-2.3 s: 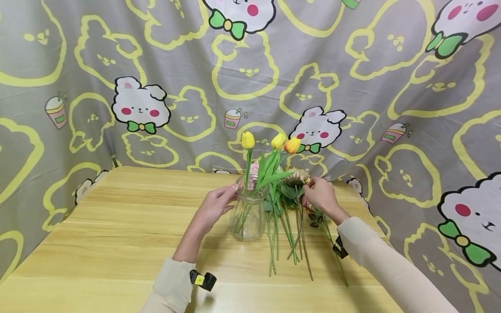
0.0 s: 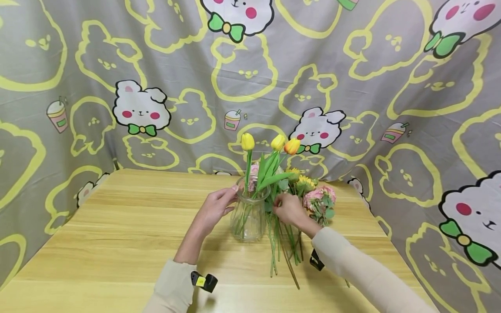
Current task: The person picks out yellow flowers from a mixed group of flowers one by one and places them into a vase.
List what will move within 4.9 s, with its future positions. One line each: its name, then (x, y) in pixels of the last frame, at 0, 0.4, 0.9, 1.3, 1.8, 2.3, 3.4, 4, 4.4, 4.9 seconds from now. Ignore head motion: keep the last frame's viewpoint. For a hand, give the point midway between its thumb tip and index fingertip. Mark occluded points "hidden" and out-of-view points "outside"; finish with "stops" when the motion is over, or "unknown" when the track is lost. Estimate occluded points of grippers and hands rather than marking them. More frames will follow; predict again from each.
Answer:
sunflower with bare stem: (306, 188) (306, 188) (306, 188) (306, 188) (306, 188) (305, 188) (306, 183) (313, 173) (317, 169) (318, 156)
right hand: (273, 210) (273, 215) (280, 205) (307, 199) (305, 208) (308, 209) (307, 199) (312, 185) (313, 180) (312, 166)

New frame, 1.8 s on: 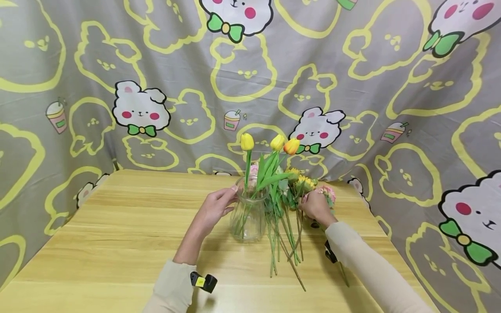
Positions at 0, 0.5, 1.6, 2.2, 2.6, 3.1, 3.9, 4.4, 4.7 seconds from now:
sunflower with bare stem: (305, 188) (305, 188) (306, 183) (313, 173) (317, 169) (318, 156) (320, 115) (323, 101) (324, 99)
right hand: (305, 208) (308, 209) (307, 199) (311, 185) (312, 180) (312, 166) (313, 131) (309, 116) (308, 113)

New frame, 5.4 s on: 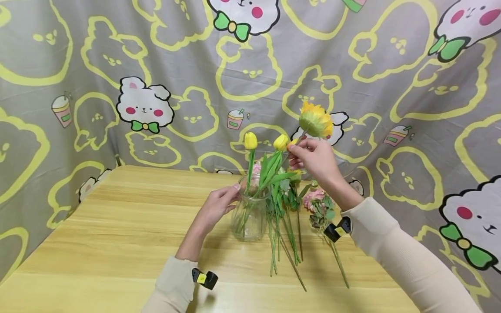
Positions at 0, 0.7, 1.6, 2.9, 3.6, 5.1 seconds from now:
sunflower with bare stem: (306, 133) (290, 163) (288, 172) (295, 172) stops
right hand: (290, 149) (273, 174) (270, 185) (285, 197) (299, 206) (306, 210)

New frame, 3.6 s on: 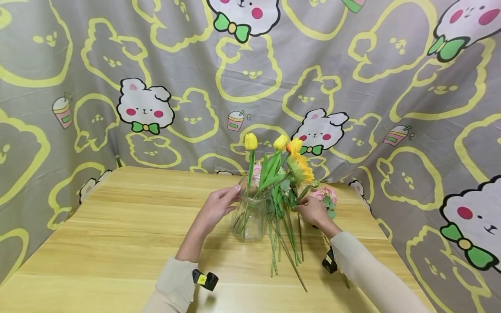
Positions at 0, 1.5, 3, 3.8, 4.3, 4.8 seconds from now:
sunflower with leafy stem: (297, 202) (301, 201) (325, 157) (324, 120) (311, 97) (291, 106)
right hand: (299, 207) (307, 210) (327, 166) (324, 135) (302, 121) (280, 135)

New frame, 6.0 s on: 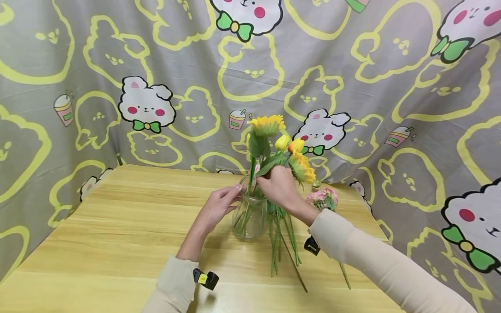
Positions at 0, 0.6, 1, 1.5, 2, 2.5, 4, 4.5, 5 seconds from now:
sunflower with leafy stem: (261, 163) (262, 167) (263, 166) (262, 168) (250, 160) stops
clear glass vase: (250, 218) (250, 218) (250, 218) (250, 218) (250, 218) (250, 218) (252, 213) (251, 204) (251, 200)
left hand: (242, 188) (242, 188) (242, 188) (242, 188) (242, 188) (242, 189) (244, 186) (243, 178) (243, 174)
right hand: (259, 180) (261, 183) (262, 182) (263, 185) (264, 188) (266, 194) (266, 192) (265, 181) (265, 176)

